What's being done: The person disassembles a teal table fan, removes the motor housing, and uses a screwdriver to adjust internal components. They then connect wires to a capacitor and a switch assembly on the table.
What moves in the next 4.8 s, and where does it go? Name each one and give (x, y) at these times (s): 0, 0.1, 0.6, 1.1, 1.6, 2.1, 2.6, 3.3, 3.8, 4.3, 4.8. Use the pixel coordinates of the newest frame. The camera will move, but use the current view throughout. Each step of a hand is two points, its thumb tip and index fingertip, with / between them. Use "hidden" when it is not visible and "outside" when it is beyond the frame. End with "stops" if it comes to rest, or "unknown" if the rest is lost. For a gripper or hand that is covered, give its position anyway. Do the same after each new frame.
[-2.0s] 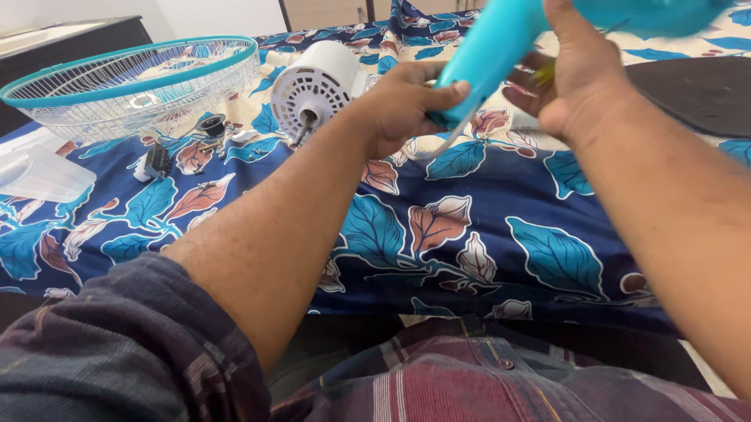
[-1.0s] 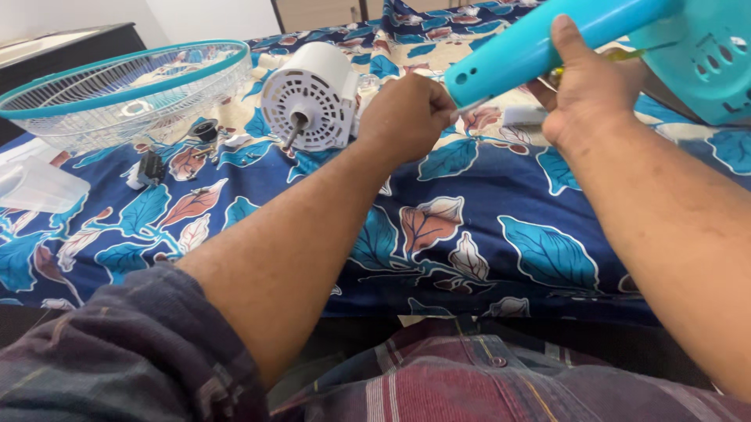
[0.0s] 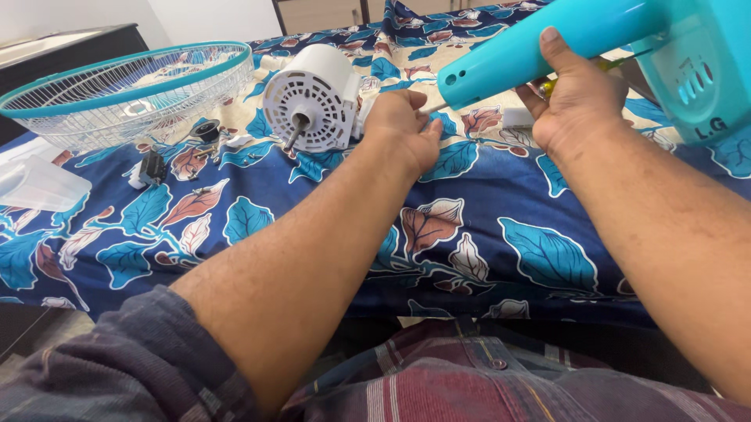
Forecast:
teal fan stand: (622, 26) (610, 27) (598, 31) (567, 44) (575, 45) (575, 45) (568, 46) (545, 37) (522, 32) (525, 35) (530, 40)
yellow screwdriver: (601, 67) (587, 69) (509, 104) (469, 138) (570, 139) (692, 141) hidden hidden hidden hidden (707, 140)
left hand: (417, 96)/(424, 95) (417, 93)/(426, 94) (427, 84)/(416, 91) (405, 77)/(394, 92) (364, 101)/(364, 108) (300, 83)/(277, 83) (342, 116)/(291, 58) (318, 101)/(270, 72) (315, 96)/(270, 72) (320, 96)/(267, 74) (313, 111)/(296, 116)
right hand: (544, 37)/(566, 34) (528, 41)/(548, 41) (506, 52)/(520, 59) (457, 102)/(454, 115) (628, 48)/(680, 31) (644, 105)/(681, 81) (602, 51)/(637, 2) (575, 21)/outside (545, 36)/(561, 19) (540, 51)/(566, 29) (543, 61)/(570, 39)

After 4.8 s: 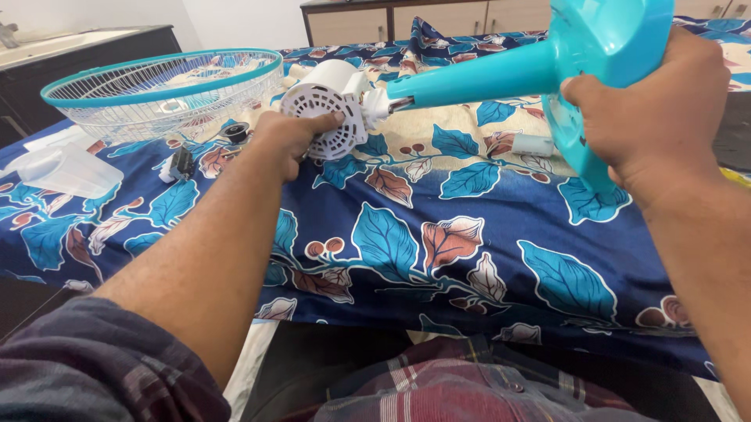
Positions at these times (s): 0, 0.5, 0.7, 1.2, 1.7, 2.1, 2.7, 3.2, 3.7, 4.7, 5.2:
teal fan stand: (561, 63) (554, 26) (540, 9) (486, 14) (487, 11) (507, 2) (495, 20) (494, 21) stops
white fan motor: (329, 108) (341, 66) (354, 45) (364, 41) (374, 32) (390, 18) stops
grey cable with colored wires: hidden hidden hidden hidden (552, 25) (552, 25) (540, 34) (508, 43) (508, 51) (509, 45) (515, 43)
left hand: (340, 118)/(322, 122) (350, 65)/(331, 78) (364, 39)/(346, 49) (365, 41)/(356, 39) (367, 33)/(359, 30) (430, 6)/(433, 12) (469, 92)/(455, 80) (457, 89)/(444, 54) (502, 72)/(496, 41) (517, 67)/(522, 83) (509, 53)/(519, 56)
right hand: (574, 85)/(604, 65) (577, 34)/(618, 18) (556, 7)/outside (479, 22)/outside (456, 36)/(489, 4) (459, 37)/(479, 10) (555, 58)/(574, 31) (521, 71)/(524, 91) (531, 70)/(513, 98) (529, 72)/(524, 94) (535, 67)/(537, 83)

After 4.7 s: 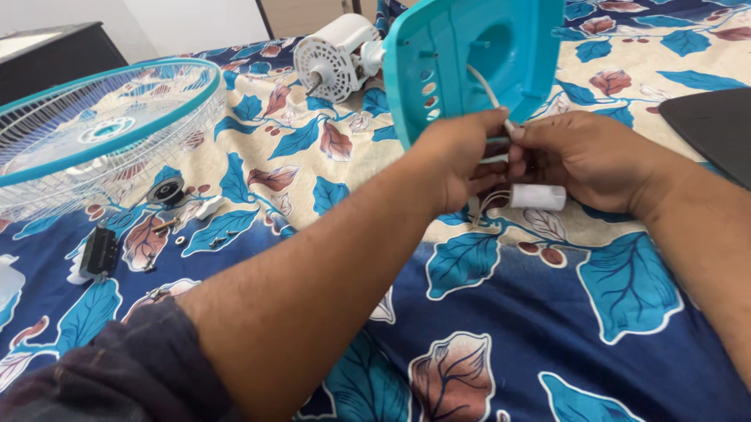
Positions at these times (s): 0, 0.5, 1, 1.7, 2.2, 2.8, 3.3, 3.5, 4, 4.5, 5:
grey cable with colored wires: (493, 100) (500, 86) (503, 82) (505, 103) (495, 109) (488, 108) (486, 106) (487, 108) stops
left hand: (504, 114)/(511, 134) (491, 80)/(504, 83) (513, 93)/(530, 102) (512, 117)/(522, 136) (486, 159)/(486, 163) (505, 166)/(498, 181) (508, 161)/(488, 173) (505, 165)/(466, 150) (495, 147)/(493, 162) (499, 169)/(490, 190) (498, 164)/(498, 178)
right hand: (520, 126)/(514, 154) (527, 118)/(531, 141) (520, 109)/(505, 135) (532, 126)/(516, 149) (512, 156)/(500, 159) (514, 160)/(504, 160) (513, 152)/(498, 153) (510, 150)/(498, 156) (502, 145)/(497, 163) (520, 150)/(512, 155) (511, 154)/(503, 154)

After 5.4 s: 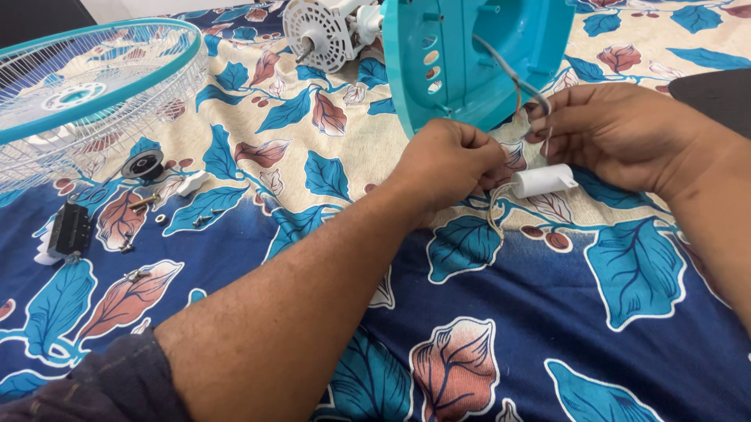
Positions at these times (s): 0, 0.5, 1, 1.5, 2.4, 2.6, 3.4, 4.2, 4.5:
grey cable with colored wires: (521, 87) (512, 90) (511, 89) (521, 85) (520, 82) (533, 74) (510, 85) stops
left hand: (507, 151)/(508, 165) (506, 158)/(505, 169) (518, 144)/(505, 171) (526, 163)/(502, 182) (515, 157)/(508, 168) (509, 161)/(505, 170) (502, 134)/(505, 150) (516, 137)/(514, 153) (516, 150)/(513, 160)
right hand: (544, 119)/(533, 118) (532, 134)/(522, 129) (522, 140)/(521, 135) (533, 120)/(531, 126) (532, 123)/(528, 125) (541, 115)/(537, 114) (521, 131)/(507, 134) (532, 107)/(514, 126) (520, 117)/(508, 135)

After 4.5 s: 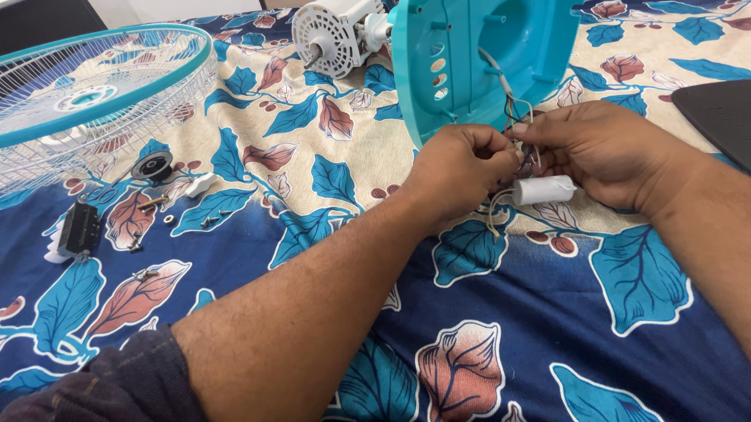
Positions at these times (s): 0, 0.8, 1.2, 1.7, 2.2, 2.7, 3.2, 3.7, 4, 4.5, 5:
grey cable with colored wires: (509, 94) (510, 94) (507, 97) (520, 94) (514, 93) (514, 95) (515, 94) (514, 94) (517, 95) (520, 100) (524, 100)
left hand: (519, 157)/(516, 168) (519, 138)/(511, 162) (508, 145)/(498, 165) (496, 134)/(498, 162) (513, 147)/(511, 169) (508, 157)/(504, 174) (508, 156)/(497, 153) (514, 150)/(512, 162) (513, 159)/(507, 168) (523, 169)/(506, 179) (515, 163)/(507, 172)
right hand: (524, 125)/(511, 143) (525, 132)/(517, 144) (524, 130)/(520, 143) (531, 120)/(522, 130) (528, 122)/(515, 135) (552, 117)/(558, 140) (544, 122)/(535, 138) (542, 117)/(536, 132) (543, 120)/(538, 127) (543, 122)/(536, 125) (557, 110)/(547, 114)

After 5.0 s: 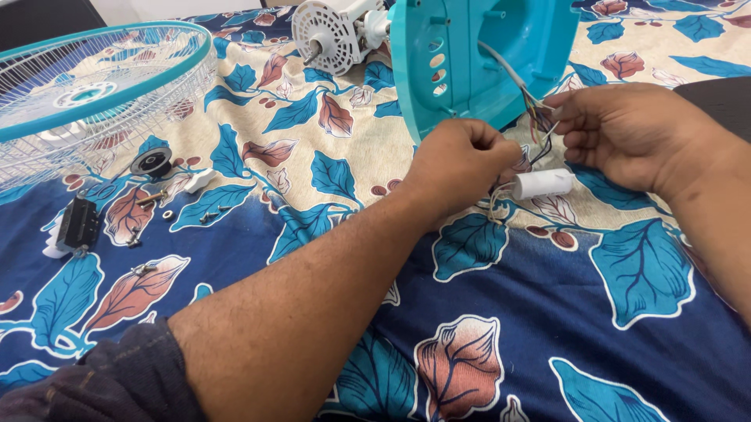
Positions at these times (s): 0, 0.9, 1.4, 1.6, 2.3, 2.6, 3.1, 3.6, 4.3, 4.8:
grey cable with colored wires: (524, 93) (508, 94) (504, 93) (504, 94) (503, 95) (506, 91) (518, 91) (536, 99) (513, 140) (545, 157)
white cylindrical capacitor: (542, 183) (542, 183) (542, 183) (542, 183) (542, 183) (542, 183) (542, 183) (542, 183) (542, 183) (476, 259)
left hand: (516, 156)/(507, 165) (512, 131)/(511, 154) (504, 142)/(501, 166) (511, 145)/(509, 167) (510, 151)/(505, 170) (499, 133)/(502, 159) (493, 125)/(495, 147) (512, 153)/(504, 157) (398, 220)/(399, 182) (405, 281)/(391, 222)
right hand: (558, 104)/(548, 107) (524, 125)/(516, 118) (542, 118)/(531, 105) (532, 125)/(519, 114) (522, 133)/(512, 119) (530, 137)/(520, 111) (575, 107)/(570, 89) (588, 117)/(577, 99) (592, 192)/(587, 155) (479, 288)/(488, 252)

